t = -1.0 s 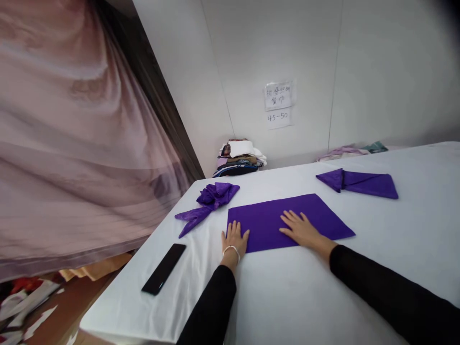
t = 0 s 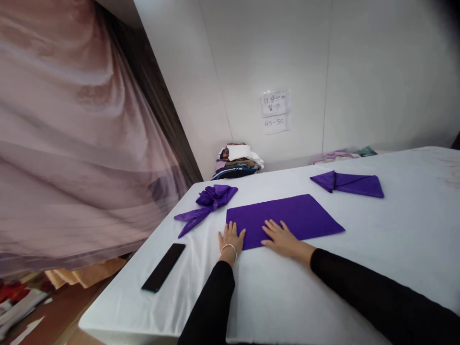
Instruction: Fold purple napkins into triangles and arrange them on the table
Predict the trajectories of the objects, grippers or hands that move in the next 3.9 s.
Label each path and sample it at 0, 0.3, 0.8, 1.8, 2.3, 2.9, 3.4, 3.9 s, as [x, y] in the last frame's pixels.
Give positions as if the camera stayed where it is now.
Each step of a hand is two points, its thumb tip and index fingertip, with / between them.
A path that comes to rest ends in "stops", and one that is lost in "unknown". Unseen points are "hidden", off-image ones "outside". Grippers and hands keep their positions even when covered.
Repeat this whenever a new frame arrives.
purple cloth napkin: [277, 219] [277, 219] [277, 219] [277, 219] [277, 219] [273, 238] [295, 230] [308, 229]
left hand: [244, 230]/[235, 223] [235, 231]/[227, 225] [262, 215]/[254, 209] [238, 215]/[230, 212] [233, 229]/[227, 225] [232, 249]/[228, 247] [288, 207]/[278, 198] [294, 221]/[291, 213]
right hand: [264, 241]/[264, 226] [288, 228]/[286, 216] [313, 224]/[311, 212] [313, 207]/[314, 199] [300, 228]/[299, 216] [294, 248]/[288, 233] [301, 212]/[289, 214] [321, 205]/[308, 214]

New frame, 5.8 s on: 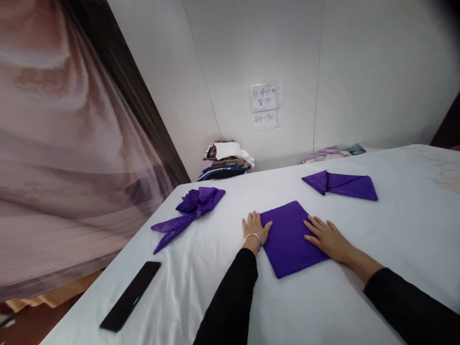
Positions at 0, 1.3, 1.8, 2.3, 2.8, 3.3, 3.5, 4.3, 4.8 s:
left hand: [271, 221]/[259, 213] [305, 310]/[286, 265] [310, 310]/[287, 265] [303, 305]/[287, 265] [302, 303]/[285, 264] [290, 237]/[275, 224] [270, 228]/[257, 219] [305, 317]/[283, 271] [303, 313]/[284, 270]
right hand: [305, 237]/[302, 222] [255, 255]/[249, 236] [239, 222]/[239, 211] [258, 237]/[254, 222] [315, 237]/[312, 221] [315, 238]/[312, 222] unknown

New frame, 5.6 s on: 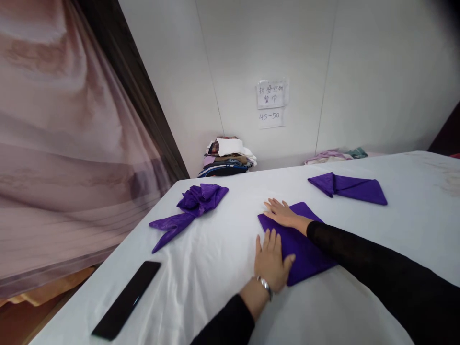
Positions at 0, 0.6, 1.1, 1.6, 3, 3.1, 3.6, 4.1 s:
purple cloth napkin: [300, 240] [300, 240] [300, 240] [300, 240] [286, 236] [285, 236] [281, 240] [271, 244]
left hand: [292, 257]/[280, 236] [282, 233]/[268, 220] [275, 229]/[269, 217] [283, 253]/[276, 238] [262, 255]/[272, 248] [271, 258]/[279, 250] [283, 274]/[293, 269] [256, 288]/[267, 269]
right hand: [264, 214]/[263, 204] [294, 202]/[295, 195] [300, 239]/[293, 225] [301, 250]/[296, 230] [328, 275]/[308, 258] [324, 275]/[303, 260] [321, 264]/[302, 249] [316, 254]/[303, 251]

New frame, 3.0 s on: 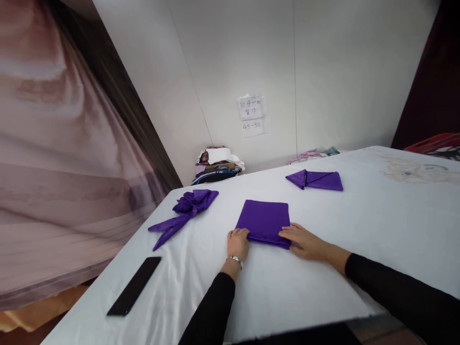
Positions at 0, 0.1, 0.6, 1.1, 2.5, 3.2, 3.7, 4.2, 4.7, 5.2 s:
purple cloth napkin: [264, 222] [264, 222] [261, 226] [254, 232] [262, 235] stops
left hand: [245, 239]/[253, 233] [252, 240]/[259, 234] [260, 249]/[268, 245] [240, 264]/[249, 248] [241, 266]/[241, 272] [238, 268]/[239, 273] [247, 240]/[248, 233] [257, 231]/[250, 222] unknown
right hand: [294, 246]/[279, 235] [291, 246]/[275, 237] [290, 239]/[276, 230] [286, 233]/[278, 232] [251, 221]/[250, 219] [250, 220]/[248, 214] [249, 219]/[248, 214] [252, 213]/[250, 210] [269, 206]/[267, 202] [252, 225]/[248, 216]

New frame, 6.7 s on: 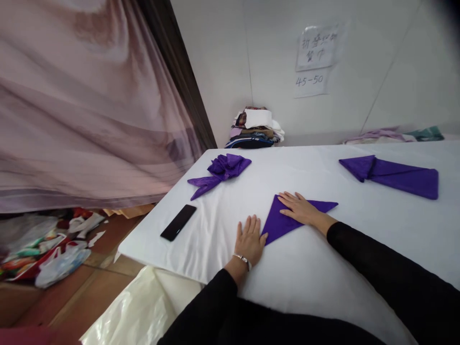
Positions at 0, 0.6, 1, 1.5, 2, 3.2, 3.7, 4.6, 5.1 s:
purple cloth napkin: [287, 217] [287, 217] [287, 217] [287, 217] [287, 217] [287, 217] [287, 217] [299, 237] [303, 232]
left hand: [264, 234]/[260, 219] [303, 229]/[286, 207] [280, 249]/[266, 224] [304, 223]/[286, 202] [299, 223]/[284, 206] [299, 223]/[284, 205] [284, 232]/[282, 214] [304, 247]/[296, 254] [288, 229]/[288, 224]
right hand: [281, 212]/[276, 198] [282, 210]/[276, 199] [281, 212]/[276, 198] [282, 209]/[275, 198] [302, 200]/[297, 191] [316, 206]/[313, 194] unknown

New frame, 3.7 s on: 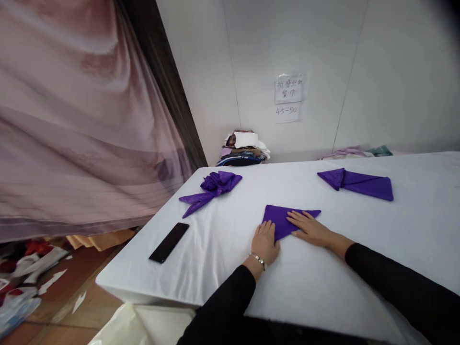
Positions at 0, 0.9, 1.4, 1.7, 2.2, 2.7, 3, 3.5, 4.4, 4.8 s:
purple cloth napkin: [280, 222] [293, 244] [297, 238] [295, 237] [293, 235] [293, 235] [293, 235] [291, 236] [291, 240] [291, 240]
left hand: [278, 241]/[275, 224] [296, 249]/[290, 260] [280, 235]/[280, 232] [277, 234]/[277, 227] [277, 231]/[277, 226] [273, 230]/[271, 223] [270, 229]/[268, 223] [268, 230]/[266, 225] [303, 245]/[301, 225] [305, 245]/[298, 224]

